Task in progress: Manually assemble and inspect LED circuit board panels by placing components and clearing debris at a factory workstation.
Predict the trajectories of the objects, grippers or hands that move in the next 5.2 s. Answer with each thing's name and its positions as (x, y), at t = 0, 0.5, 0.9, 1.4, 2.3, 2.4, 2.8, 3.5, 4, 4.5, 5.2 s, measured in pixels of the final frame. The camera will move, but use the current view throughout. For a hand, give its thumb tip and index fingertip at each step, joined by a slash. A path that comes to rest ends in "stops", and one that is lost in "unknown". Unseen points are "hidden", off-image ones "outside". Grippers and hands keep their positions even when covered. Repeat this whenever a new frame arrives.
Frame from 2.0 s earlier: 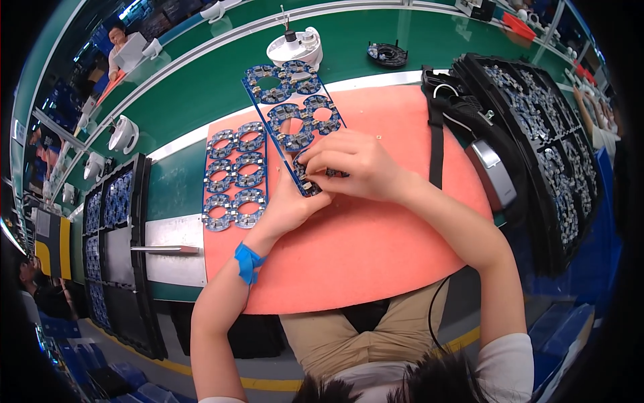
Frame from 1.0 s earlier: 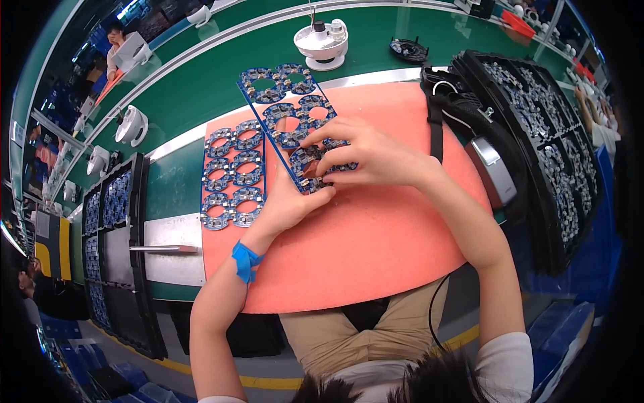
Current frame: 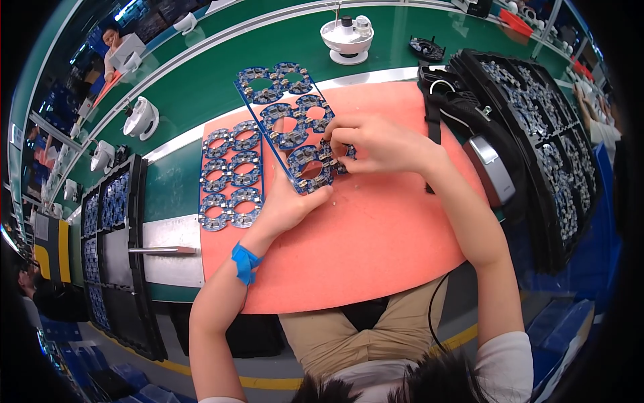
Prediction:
blue six-ring circuit board panel: (297, 120) (297, 122) (298, 122) (298, 122) (293, 94) (290, 96) (281, 104) (284, 99) (289, 91) (158, 178) (132, 222)
left hand: (330, 187)/(281, 122) (331, 187)/(282, 122) (330, 184)/(281, 119) (330, 184)/(281, 121) (322, 170)/(312, 138) (320, 169)/(310, 140) (318, 160)/(300, 132) (318, 161)/(300, 133) (328, 163)/(314, 136) (354, 192)/(356, 177) (365, 193)/(359, 175)
right hand: (349, 161)/(344, 152) (355, 155)/(350, 144) (360, 146)/(353, 135) (359, 152)/(354, 144) (350, 93)/(340, 95) (349, 92)/(338, 91) (348, 132)/(338, 125) (355, 125)/(355, 121) (352, 87)/(339, 87) (177, 131)/(177, 127) (132, 190)/(135, 181)

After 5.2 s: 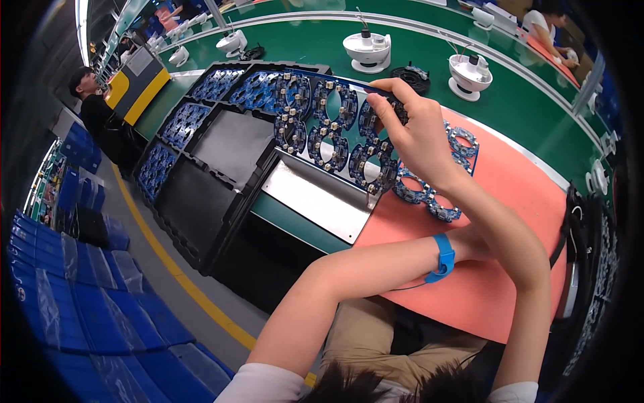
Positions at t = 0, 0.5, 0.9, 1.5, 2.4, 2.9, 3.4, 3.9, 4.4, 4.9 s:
blue six-ring circuit board panel: (333, 126) (325, 131) (340, 140) (471, 81) (486, 136) (480, 131) (465, 123) (465, 123) (471, 128) (473, 130)
thin blue circuit board edge strip: hidden hidden hidden hidden hidden (355, 169) (530, 182) (514, 207) (540, 228) (534, 233)
left hand: (516, 252)/(517, 236) (511, 252)/(513, 231) (508, 257)/(516, 231) (509, 187)/(512, 161) (487, 141)/(484, 131) (486, 160)/(478, 137) (473, 144)/(463, 123) (475, 146)/(466, 123) (478, 148)/(467, 120) (480, 152)/(469, 124)
right hand: (372, 99)/(373, 94) (358, 108)/(364, 99) (382, 116)/(379, 118) (538, 88)/(522, 76) (402, 179)/(401, 166) (413, 198)/(419, 191) (546, 214)/(548, 213) (534, 239)/(535, 232) (546, 268)/(547, 263) (539, 271)/(541, 265)

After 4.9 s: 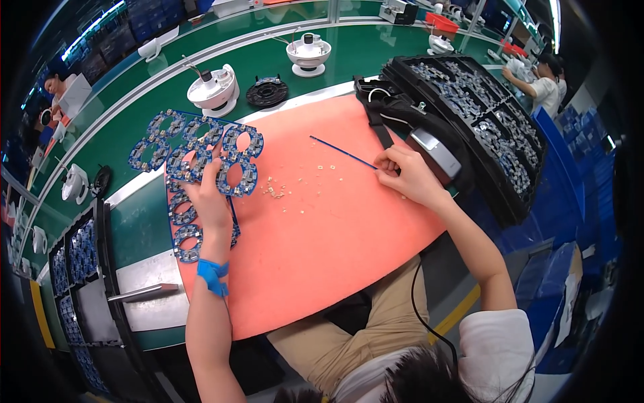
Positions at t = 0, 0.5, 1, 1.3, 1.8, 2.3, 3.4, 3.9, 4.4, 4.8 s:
blue six-ring circuit board panel: (199, 149) (194, 150) (196, 150) (202, 150) (201, 150) (198, 151) (186, 153) stops
thin blue circuit board edge strip: (345, 153) (359, 153) (386, 173) (371, 177) (339, 171) (313, 160) (269, 189) (280, 206) (264, 198) (283, 218)
pile of small pale scraps: (275, 189) (275, 189) (275, 189) (275, 189) (275, 189) (275, 189) (276, 190) (287, 203) (296, 209) (293, 211)
left hand: (216, 161)/(197, 146) (209, 160)/(189, 145) (208, 160)/(194, 145) (214, 159)/(199, 142) (214, 160)/(196, 143) (216, 159)/(197, 145) (198, 157)/(177, 146) (199, 159)/(183, 147) (206, 158)/(187, 149) (199, 160)/(188, 147)
right hand: (384, 173)/(381, 167) (393, 175)/(390, 168) (412, 198)/(412, 191) (398, 207)/(399, 199) (371, 197)/(368, 189) (353, 174)/(349, 168) (306, 171)/(300, 168) (318, 175)/(310, 176) (303, 175)/(295, 174) (313, 186)/(307, 186)

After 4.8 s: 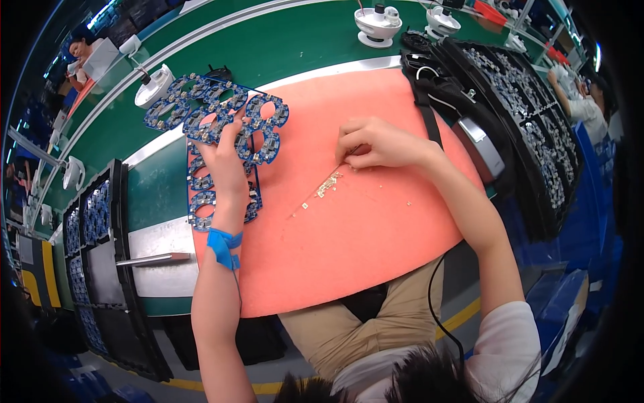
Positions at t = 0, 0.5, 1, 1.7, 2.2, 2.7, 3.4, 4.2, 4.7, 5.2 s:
blue six-ring circuit board panel: (219, 114) (226, 114) (250, 115) stops
thin blue circuit board edge strip: (315, 191) (329, 170) (331, 175) (333, 179) (334, 180) (333, 182) (339, 202) (340, 189) (375, 139) (370, 165)
pile of small pale scraps: (327, 185) (348, 189) (348, 189) (338, 182) (340, 190) (340, 190) (342, 204) (336, 207) stops
left hand: (228, 121)/(218, 108) (232, 124)/(234, 107) (259, 135)/(250, 112) (266, 136)/(253, 116) (270, 137)/(259, 116) (275, 141)/(262, 116) (279, 144)/(258, 116) (281, 144)/(258, 116) (274, 142)/(253, 115) (274, 141)/(249, 110)
right hand: (352, 161)/(345, 159) (371, 151)/(363, 147) (372, 164)/(365, 160) (370, 156)/(363, 156) (374, 160)/(367, 158) (374, 163)/(366, 160) (382, 179)/(375, 178) (388, 180)/(379, 175) (403, 181)/(403, 174) (402, 204)/(401, 196)

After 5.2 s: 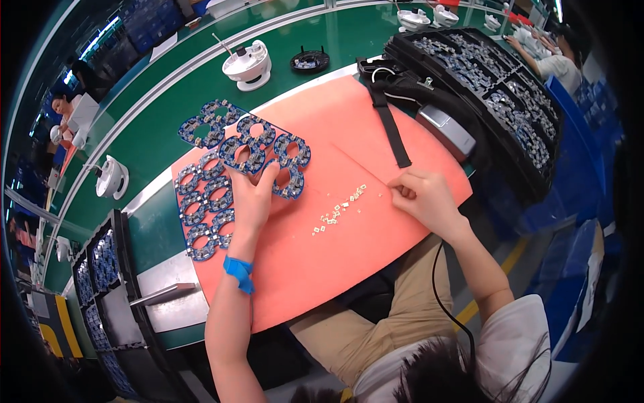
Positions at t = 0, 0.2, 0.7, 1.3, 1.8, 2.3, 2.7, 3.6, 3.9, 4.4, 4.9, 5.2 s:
blue six-ring circuit board panel: (249, 145) (246, 145) (245, 145) (234, 142) stops
thin blue circuit board edge strip: (361, 166) (351, 184) (340, 202) (328, 214) (323, 233) (322, 219) (321, 235) (322, 253) (323, 259) (329, 276) (338, 289) (341, 292)
pile of small pale scraps: (339, 210) (340, 209) (337, 214) (338, 222) (330, 237) (331, 237) (330, 241) (332, 257) (335, 264) (339, 278) (341, 289) (337, 296)
left hand: (273, 163)/(243, 140) (273, 163)/(247, 140) (269, 163)/(245, 139) (260, 161)/(229, 136) (263, 160)/(224, 133) (263, 160)/(222, 134) (264, 158)/(229, 136) (264, 155)/(236, 132) (262, 155)/(226, 131) stops
right hand: (397, 193)/(395, 187) (391, 210)/(389, 203) (381, 224)/(379, 217) (380, 228)/(378, 224) (374, 240)/(370, 236) (373, 227)/(370, 223) (373, 239)/(369, 235) (377, 247)/(374, 244) (377, 252)/(373, 249) (383, 261)/(377, 258) (388, 268)/(384, 265) (390, 269)/(385, 267)

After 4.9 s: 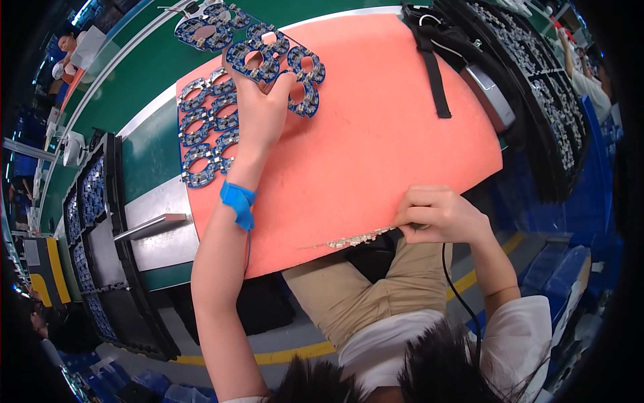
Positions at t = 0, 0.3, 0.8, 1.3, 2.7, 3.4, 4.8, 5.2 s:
blue six-ring circuit board panel: (255, 55) (255, 57) (256, 57) (257, 57) (258, 57) (336, 92) (327, 74) (262, 52)
thin blue circuit board edge strip: (349, 240) (352, 244) (359, 251) (355, 241) (387, 237) hidden hidden hidden
right hand: (407, 226)/(404, 222) (408, 228)/(405, 225) (417, 230)/(414, 228) (414, 227)/(411, 227) (422, 229)/(421, 226) (334, 119)/(300, 90) (330, 70)/(334, 46) outside

